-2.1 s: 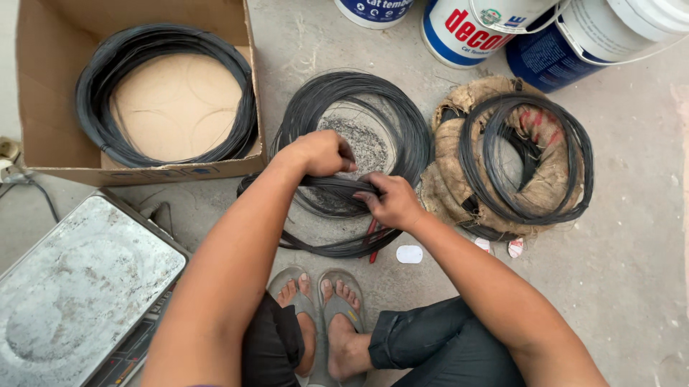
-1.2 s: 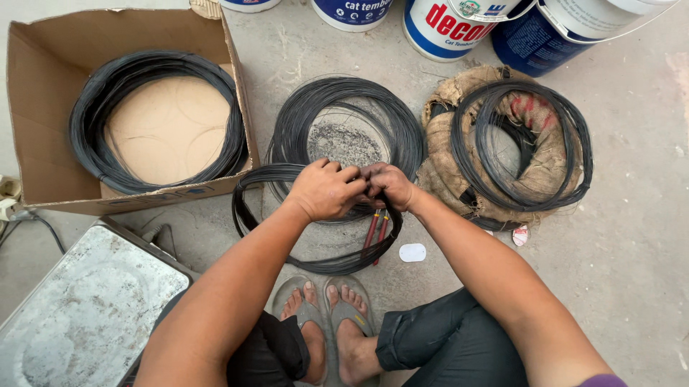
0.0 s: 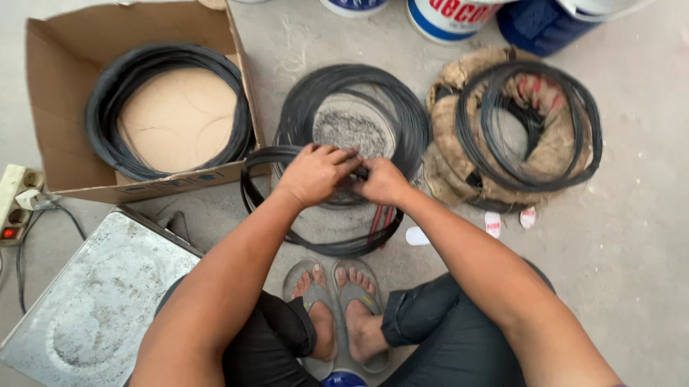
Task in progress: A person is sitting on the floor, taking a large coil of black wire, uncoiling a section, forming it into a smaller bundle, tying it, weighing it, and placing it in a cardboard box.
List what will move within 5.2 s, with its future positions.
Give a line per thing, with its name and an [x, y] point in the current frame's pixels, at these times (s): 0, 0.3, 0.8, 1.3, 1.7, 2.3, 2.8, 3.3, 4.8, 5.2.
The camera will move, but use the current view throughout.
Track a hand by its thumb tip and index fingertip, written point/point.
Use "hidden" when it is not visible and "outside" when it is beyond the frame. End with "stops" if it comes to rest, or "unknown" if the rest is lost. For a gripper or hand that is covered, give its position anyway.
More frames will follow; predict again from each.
small black wire coil: [322, 201] [322, 201] [317, 203] [327, 203] [359, 115] [384, 112] [369, 130] [366, 136] [197, 83] [154, 92]
left hand: [349, 178]/[359, 160] [346, 174]/[351, 166] [350, 184]/[346, 170] [323, 178]/[292, 99] [299, 131]/[256, 105] [307, 102]/[287, 104] [301, 98]/[288, 104] [285, 101]/[260, 107] [62, 104]/[36, 90] [36, 115]/[7, 101]
right hand: [352, 184]/[360, 181] [353, 188]/[360, 185] [344, 192]/[348, 176] [338, 183]/[354, 183] [432, 121]/[455, 127] [482, 107]/[490, 101] [456, 136]/[460, 122] [447, 139]/[456, 123] [296, 83]/[301, 64] [242, 84]/[251, 65]

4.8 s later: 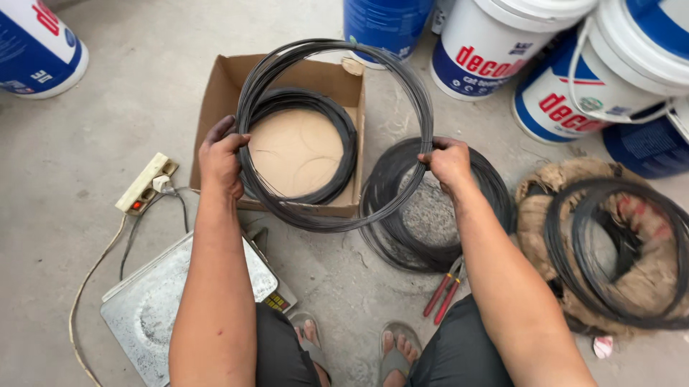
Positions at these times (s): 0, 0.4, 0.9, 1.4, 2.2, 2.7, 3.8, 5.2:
small black wire coil: [335, 134] [295, 131] [286, 126] [289, 143] stops
red-handled cutting pincers: [447, 288] [447, 288] [447, 288] [447, 288] [447, 288] [447, 288] [474, 299] [481, 299]
left hand: [247, 134]/[230, 117] [220, 133]/[203, 117] [215, 139]/[201, 122] [262, 166]/[249, 149] [432, 247]/[421, 239] [420, 236]/[390, 236] [407, 213]/[389, 231] [421, 161]/[419, 169]
right hand: [416, 155]/[424, 140] [366, 142]/[377, 128] [356, 128]/[366, 117] [366, 152]/[369, 141] [451, 259]/[455, 247] [455, 264]/[491, 270] [455, 297]/[478, 308] [445, 253]/[457, 261]

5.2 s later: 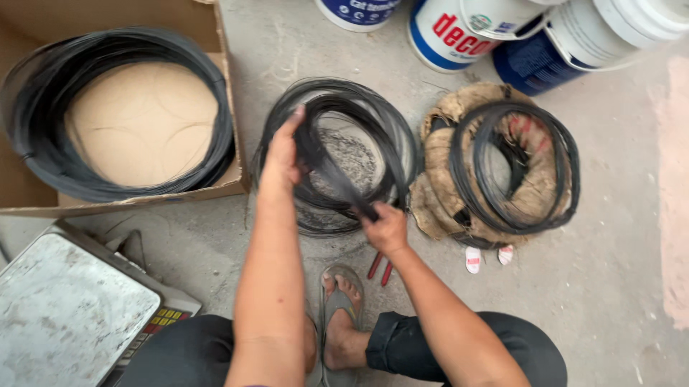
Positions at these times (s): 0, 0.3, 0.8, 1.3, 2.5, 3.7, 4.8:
small black wire coil: [350, 159] [350, 159] [380, 139] [413, 174] [370, 165] [368, 157] [384, 140]
red-handled cutting pincers: [383, 261] [383, 261] [383, 261] [383, 261] [393, 236] [388, 239] [400, 238]
left hand: [305, 110]/[309, 120] [315, 137]/[301, 141] [378, 110]/[385, 157] [400, 145]/[394, 187] [324, 141]/[335, 177] [322, 134]/[329, 169] [353, 116]/[354, 154]
right hand: [357, 211]/[370, 217] [348, 236]/[360, 236] [350, 256]/[349, 215] [436, 157]/[435, 152] [394, 234]/[398, 240] [395, 227]/[405, 229] [397, 234]/[396, 236]

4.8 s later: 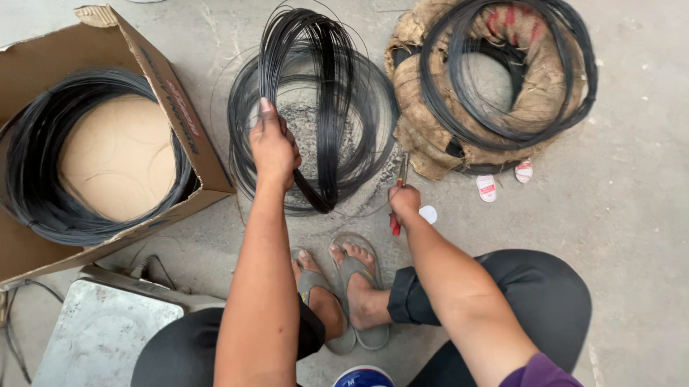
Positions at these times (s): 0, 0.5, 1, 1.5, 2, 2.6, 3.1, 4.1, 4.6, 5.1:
small black wire coil: [306, 110] [322, 120] [331, 108] [338, 96] [346, 93] [348, 93] [317, 69] [251, 105] [317, 133] [305, 126]
red-handled cutting pincers: [399, 193] [425, 186] [378, 188] [375, 203] [370, 197] [374, 195] [363, 206] stops
left hand: [262, 97]/[280, 135] [287, 105]/[302, 123] [303, 70]/[315, 92] [304, 42]/[317, 70] [319, 36]/[334, 65] [325, 37]/[339, 69] outside/[297, 41] [124, 72]/[147, 121] [289, 99]/[282, 143] [274, 87]/[270, 132]
right hand: [390, 191]/[393, 193] [414, 182]/[416, 173] [375, 202]/[373, 189] [380, 229]/[375, 216] [380, 224]/[368, 205] [383, 220]/[383, 215] [353, 211]/[360, 204] [326, 166]/[320, 179] [353, 149]/[390, 126] [389, 135]/[403, 143]

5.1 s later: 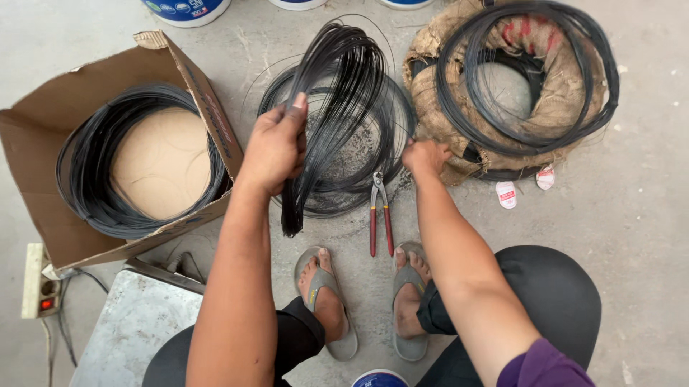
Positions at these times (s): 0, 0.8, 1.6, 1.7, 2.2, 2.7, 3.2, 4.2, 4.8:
small black wire coil: [329, 124] [338, 126] [374, 131] [379, 126] [379, 128] [287, 119] [219, 97] [318, 159] [348, 153]
left hand: [304, 90]/[299, 128] [329, 98]/[330, 124] [357, 90]/[349, 131] [371, 88]/[365, 133] [320, 85]/[321, 116] [156, 122]/[191, 150] [63, 176]/[122, 194] [246, 173]/[237, 178] [282, 213]/[270, 198]
right hand: [409, 141]/[422, 148] [417, 105]/[415, 99] [343, 178]/[369, 193] [347, 185]/[344, 213] [378, 195]/[384, 200] [358, 179]/[366, 180] [339, 147]/[355, 147] [428, 111]/[420, 137] [411, 97]/[426, 117]

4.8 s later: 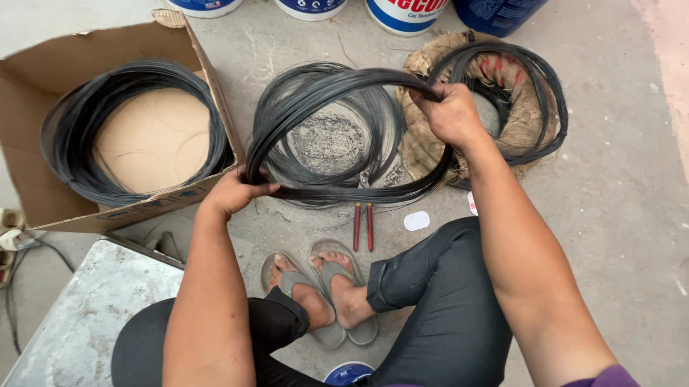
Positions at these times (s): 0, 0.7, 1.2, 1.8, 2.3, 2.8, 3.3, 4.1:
small black wire coil: [350, 138] [329, 169] [315, 162] [325, 161] [316, 171] [326, 133] [324, 139] [303, 137]
left hand: [281, 188]/[269, 176] [336, 154]/[330, 145] [295, 153]/[284, 158] [324, 149]/[306, 149] [310, 148]/[281, 159] [268, 141]/[252, 143] [280, 188]/[235, 107] [276, 102]/[281, 129]
right hand: [411, 93]/[421, 111] [356, 150]/[356, 135] [361, 105]/[380, 118] [357, 128]/[352, 100] [392, 156]/[412, 67] [400, 76]/[405, 83] [367, 114]/[372, 114] [371, 167]/[383, 150]

